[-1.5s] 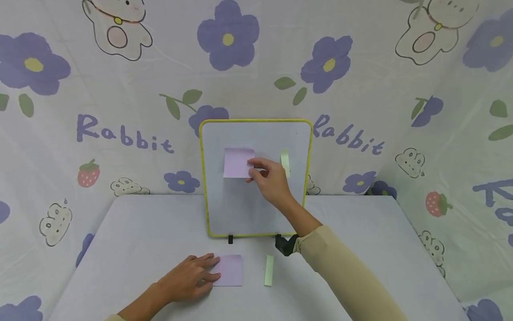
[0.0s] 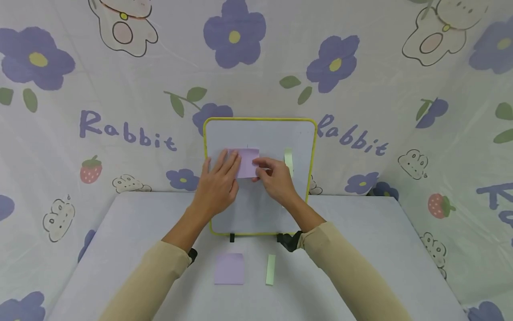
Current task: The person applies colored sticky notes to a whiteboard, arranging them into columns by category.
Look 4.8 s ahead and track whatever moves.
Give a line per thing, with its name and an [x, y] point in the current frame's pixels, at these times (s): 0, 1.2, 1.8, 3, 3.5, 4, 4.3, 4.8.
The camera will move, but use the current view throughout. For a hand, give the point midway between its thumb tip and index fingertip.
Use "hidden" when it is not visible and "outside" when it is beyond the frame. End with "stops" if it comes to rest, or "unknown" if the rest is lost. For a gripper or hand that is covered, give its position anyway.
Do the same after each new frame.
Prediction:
left hand: [244, 167] [241, 167] [240, 167] [233, 178] [226, 229] [226, 256] [224, 258] [220, 258]
right hand: [259, 165] [255, 165] [267, 164] [265, 178] [254, 230] [244, 257] stops

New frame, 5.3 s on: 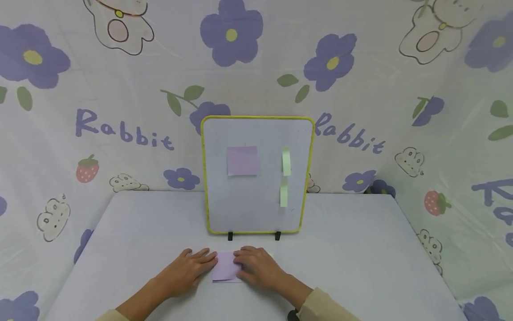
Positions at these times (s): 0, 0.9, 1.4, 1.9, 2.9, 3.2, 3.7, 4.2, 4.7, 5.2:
purple square sticky note: [227, 266] [225, 263] [225, 261] [225, 262] [234, 235] [239, 210] [242, 196] stops
left hand: [219, 257] [219, 257] [216, 261] [220, 265] [222, 265] [223, 264] [224, 264] [228, 253] [235, 197] [234, 197]
right hand: [242, 258] [239, 252] [239, 252] [238, 251] [246, 223] [254, 203] [255, 191] stops

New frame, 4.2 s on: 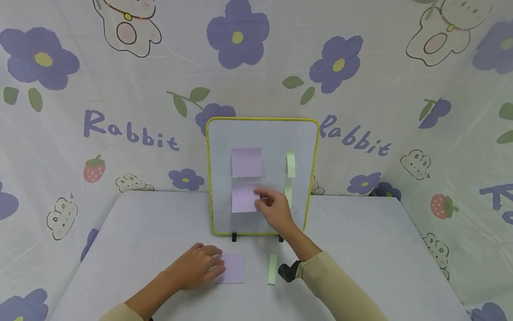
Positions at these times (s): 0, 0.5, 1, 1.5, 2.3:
left hand: [232, 254] [240, 198] stops

